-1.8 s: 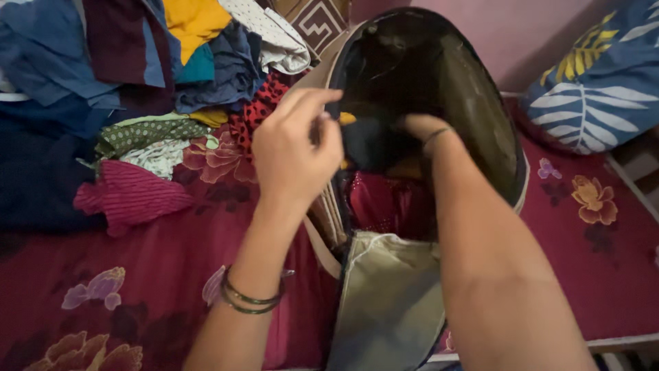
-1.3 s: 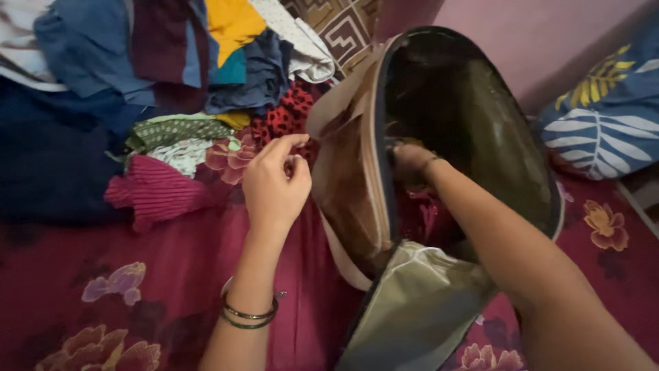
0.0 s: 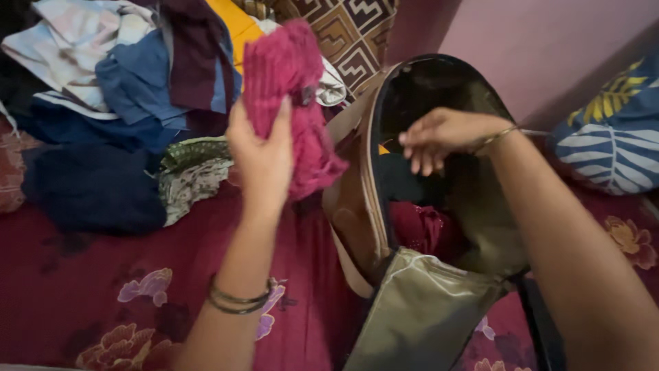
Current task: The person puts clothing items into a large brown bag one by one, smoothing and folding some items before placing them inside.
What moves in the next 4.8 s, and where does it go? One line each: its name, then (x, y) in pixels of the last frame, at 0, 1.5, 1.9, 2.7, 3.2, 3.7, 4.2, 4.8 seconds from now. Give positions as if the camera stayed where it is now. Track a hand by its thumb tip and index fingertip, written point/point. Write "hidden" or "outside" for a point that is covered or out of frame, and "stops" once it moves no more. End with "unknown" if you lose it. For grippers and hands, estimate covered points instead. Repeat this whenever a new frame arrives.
pink ribbed garment: (290, 108) (413, 169) (415, 169) (418, 170) (415, 168) (406, 185) (423, 170) (423, 170)
navy garment with white logo: (95, 189) (95, 189) (95, 189) (125, 181) (208, 233) (213, 234) (222, 229) (216, 224)
left hand: (288, 98)/(275, 84) (258, 175)/(255, 161) (157, 205)/(40, 188) (149, 203)/(128, 166) (299, 265)/(306, 210) (307, 256)/(303, 204) (315, 242)/(302, 203) (223, 230)/(170, 221)
right hand: (403, 137)/(410, 157) (379, 198)/(373, 184) (378, 185)/(380, 167) (371, 194)/(374, 163) (384, 164)/(385, 158) (383, 168)/(397, 162) (292, 282)/(300, 273) (290, 215)/(305, 216)

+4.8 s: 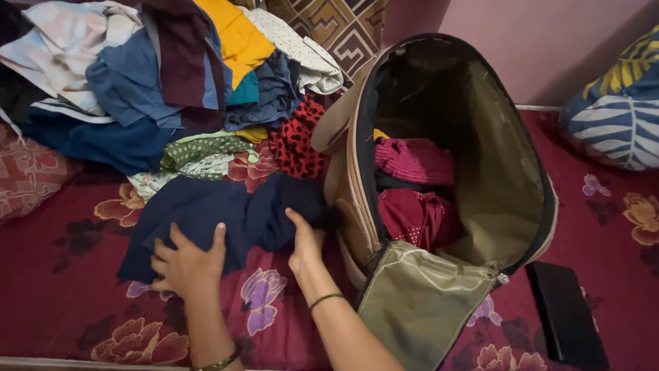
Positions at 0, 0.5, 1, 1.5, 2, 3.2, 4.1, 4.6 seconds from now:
navy garment with white logo: (218, 222) (270, 262) (237, 235) (252, 233) (270, 225) (472, 76) (431, 95) (421, 102)
left hand: (225, 228)/(173, 222) (239, 231)/(245, 224) (197, 201)/(211, 198) (238, 202)/(221, 172) (245, 191)/(215, 195) (302, 201)/(300, 199) (300, 206)/(299, 204) (301, 206)/(301, 204)
right hand: (290, 209)/(307, 209) (301, 232)/(269, 220) (258, 216)/(289, 189) (265, 216)/(284, 191) (214, 282)/(260, 222) (535, 63)/(511, 54) (464, 90)/(452, 81) (426, 107)/(427, 106)

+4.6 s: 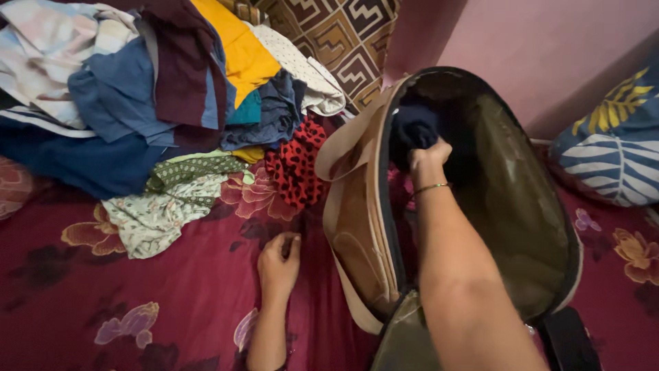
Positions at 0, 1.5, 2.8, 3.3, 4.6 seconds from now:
navy garment with white logo: (420, 129) (411, 134) (403, 148) (401, 159) (387, 151)
left hand: (296, 237)/(296, 235) (303, 241)/(302, 238) (304, 245)/(301, 242) (304, 244)/(301, 240) (253, 108)/(227, 72)
right hand: (425, 134)/(425, 132) (378, 141)/(371, 146) (368, 154)/(370, 143) (395, 165)/(391, 157) (370, 218)/(386, 189)

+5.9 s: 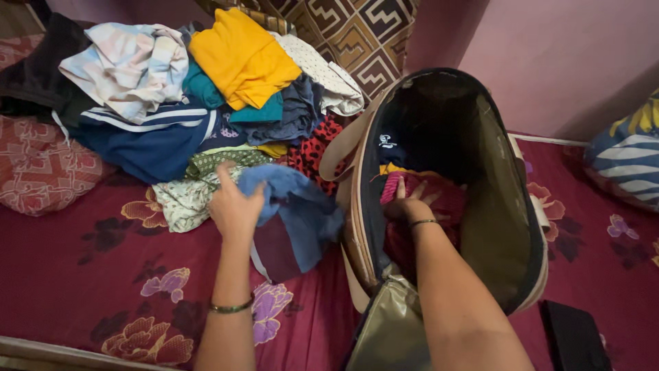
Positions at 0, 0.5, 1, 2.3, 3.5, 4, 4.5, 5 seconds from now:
blue and maroon garment: (286, 216) (290, 225) (292, 225) (278, 201) (291, 221) (290, 220) (290, 219) (291, 214)
left hand: (262, 185)/(235, 167) (293, 236)/(286, 201) (288, 227)/(289, 208) (257, 151)/(258, 131) (284, 187)/(281, 180) (297, 186)/(296, 181) (298, 194)/(298, 179) (338, 251)/(322, 215)

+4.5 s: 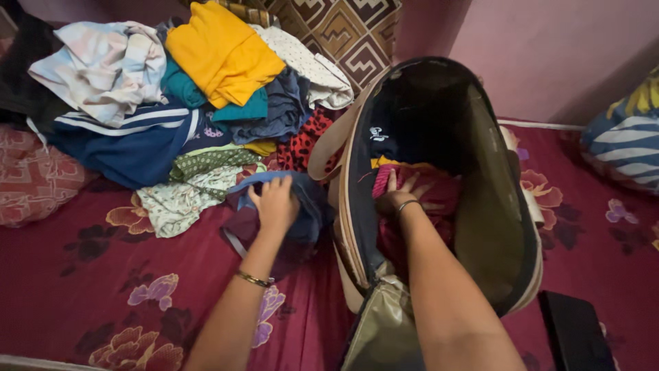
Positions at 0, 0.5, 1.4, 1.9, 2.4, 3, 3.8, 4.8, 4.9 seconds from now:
blue and maroon garment: (283, 218) (282, 214) (283, 214) (286, 222) (285, 231) (278, 237) (281, 201) (426, 157) (419, 166)
left hand: (290, 192)/(289, 177) (332, 249)/(314, 214) (296, 235)/(291, 227) (282, 210)/(262, 181) (246, 199)/(260, 206) (207, 201)/(261, 204) (222, 199)/(248, 195) (220, 200)/(241, 195) (220, 200)/(241, 195)
right hand: (373, 202)/(392, 172) (372, 212)/(394, 168) (375, 214)/(394, 169) (378, 215)/(394, 172) (393, 151)/(415, 128) (257, 205)/(295, 194) (299, 179)/(310, 150) (461, 126)/(486, 138) (436, 125)/(471, 121)

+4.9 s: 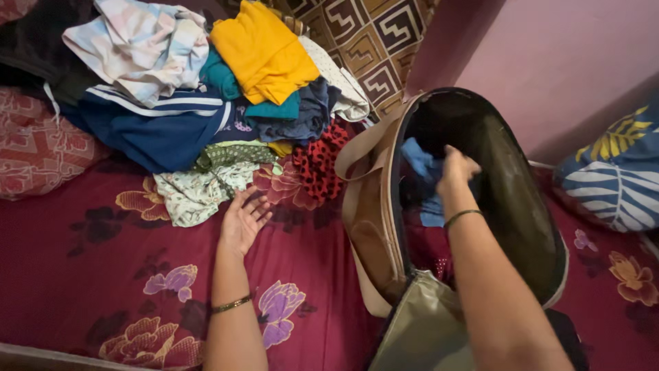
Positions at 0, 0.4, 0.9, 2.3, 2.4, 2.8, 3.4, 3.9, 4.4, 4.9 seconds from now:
blue and maroon garment: (426, 180) (440, 182) (459, 180) (422, 165) (418, 167) (428, 165) (416, 156) (426, 167) (424, 161) (424, 161)
yellow garment: (263, 54) (263, 54) (263, 54) (263, 54) (263, 54) (263, 54) (263, 54) (263, 54) (265, 47) (273, 78)
left hand: (236, 191)/(255, 189) (236, 194)/(255, 191) (237, 194)/(256, 192) (250, 198)/(263, 196) (250, 199)/(262, 196) (250, 198)/(262, 195) (259, 200)/(265, 196) (274, 168)/(272, 165) (299, 99)/(291, 78) (265, 114)/(269, 105)
right hand: (448, 145)/(477, 145) (397, 203)/(421, 161) (474, 163)/(462, 161) (403, 161)/(394, 160) (403, 155)/(401, 159) (419, 140)/(410, 145) (401, 173)/(423, 157) (390, 187)/(418, 164) stops

